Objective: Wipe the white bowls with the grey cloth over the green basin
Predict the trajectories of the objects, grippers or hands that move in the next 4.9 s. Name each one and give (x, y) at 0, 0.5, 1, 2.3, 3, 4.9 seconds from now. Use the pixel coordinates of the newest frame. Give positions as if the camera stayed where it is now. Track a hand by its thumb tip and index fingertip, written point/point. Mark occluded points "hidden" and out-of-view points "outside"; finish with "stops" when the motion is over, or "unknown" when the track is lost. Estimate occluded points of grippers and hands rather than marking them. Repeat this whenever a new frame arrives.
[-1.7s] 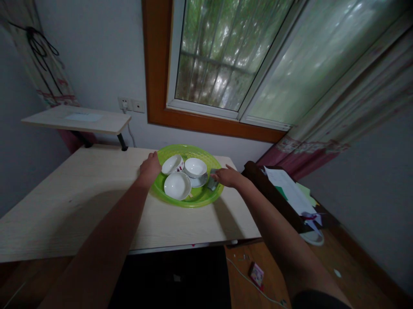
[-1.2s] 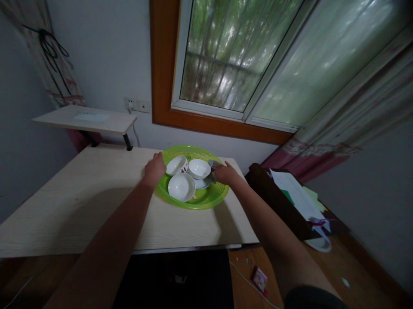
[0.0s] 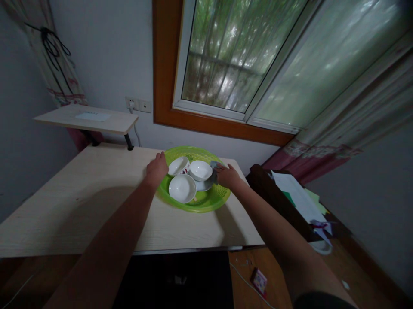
grey cloth: (215, 171) (219, 185) (211, 159) (212, 159) (216, 179) (212, 188)
left hand: (164, 164)/(164, 153) (164, 165)/(164, 152) (164, 165)/(164, 152) (164, 165)/(164, 152) (164, 164)/(163, 153) (163, 179)/(160, 165)
right hand: (219, 177)/(214, 176) (217, 187)/(220, 189) (215, 171)/(208, 166) (214, 172)/(209, 166) (219, 174)/(221, 180) (209, 184)/(213, 189)

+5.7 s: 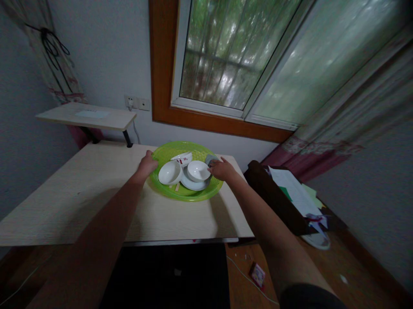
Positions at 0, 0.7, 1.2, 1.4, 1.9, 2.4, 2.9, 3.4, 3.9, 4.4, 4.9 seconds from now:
grey cloth: (210, 160) (211, 163) (196, 149) (190, 147) (186, 149) (193, 151) (186, 147) (187, 147) (197, 151) (213, 176) (205, 156)
right hand: (208, 169)/(209, 169) (212, 172)/(213, 173) (199, 156)/(195, 155) (193, 153)/(192, 153) (189, 150)/(184, 148) (195, 152)/(190, 151) (190, 149)/(183, 147) (192, 150)/(186, 148) (199, 153)/(197, 153) (216, 170)/(217, 172) (207, 158)/(204, 157)

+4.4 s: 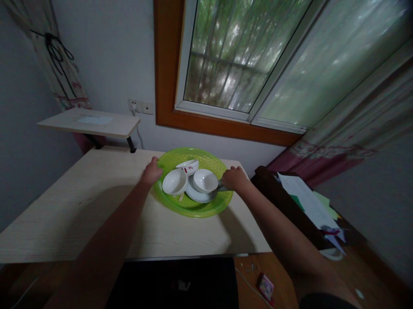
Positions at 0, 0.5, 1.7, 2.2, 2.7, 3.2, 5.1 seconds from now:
grey cloth: (221, 185) (212, 163) (219, 192) (220, 172) (211, 162) (220, 174) (213, 161)
right hand: (224, 179)/(225, 181) (214, 165)/(211, 164) (221, 197)/(219, 197) (221, 178)/(220, 177) (216, 174)/(213, 170) (221, 180)/(221, 182) (216, 170)/(211, 171)

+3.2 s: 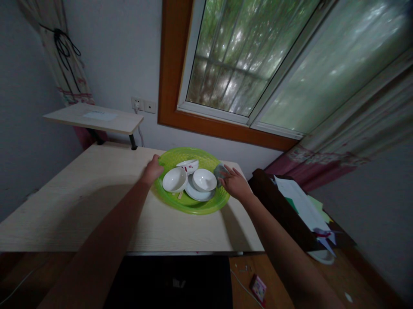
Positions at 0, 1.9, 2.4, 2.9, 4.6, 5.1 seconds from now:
grey cloth: (219, 173) (213, 161) (217, 165) (217, 176) (216, 192) (212, 161)
left hand: (162, 169)/(161, 160) (162, 168)/(160, 159) (166, 184)/(157, 164) (165, 174)/(160, 162) (164, 168)/(164, 158) (165, 168)/(165, 157)
right hand: (219, 179)/(220, 181) (215, 170)/(211, 171) (217, 175)/(213, 173) (216, 183)/(219, 186) (211, 187)/(218, 193) (218, 173)/(211, 172)

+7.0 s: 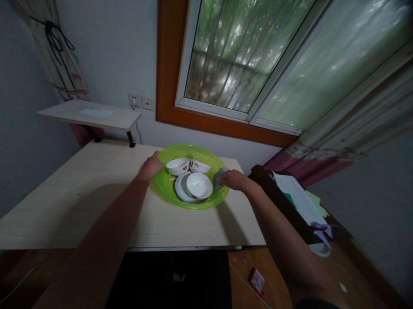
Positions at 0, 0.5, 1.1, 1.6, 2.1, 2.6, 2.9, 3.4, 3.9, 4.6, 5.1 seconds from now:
grey cloth: (219, 178) (211, 155) (218, 179) (216, 169) (218, 183) (216, 164) (210, 155) (215, 162) (218, 179) (217, 191) (219, 166)
right hand: (218, 179)/(222, 184) (216, 167)/(209, 167) (214, 185)/(219, 187) (215, 178)/(216, 180) (211, 185)/(217, 193) (217, 174)/(215, 177) (215, 167)/(209, 168) (216, 172)/(215, 173) (215, 185)/(217, 189) (214, 192)/(219, 198) (216, 175)/(219, 177)

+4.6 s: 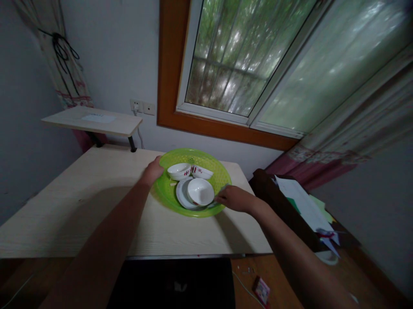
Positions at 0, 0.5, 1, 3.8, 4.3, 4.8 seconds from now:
grey cloth: (219, 197) (221, 171) (221, 184) (212, 164) (189, 172) (185, 167)
white bowl with red pattern: (179, 172) (179, 172) (179, 172) (187, 169) stops
left hand: (163, 170)/(165, 159) (162, 170)/(163, 158) (161, 170)/(160, 159) (177, 166)/(178, 165) (176, 160)/(180, 162) (175, 160)/(177, 164)
right hand: (216, 197)/(221, 204) (218, 180)/(220, 182) (215, 191)/(217, 193) (221, 161)/(220, 162) (185, 179)/(187, 181) (173, 190)/(174, 172)

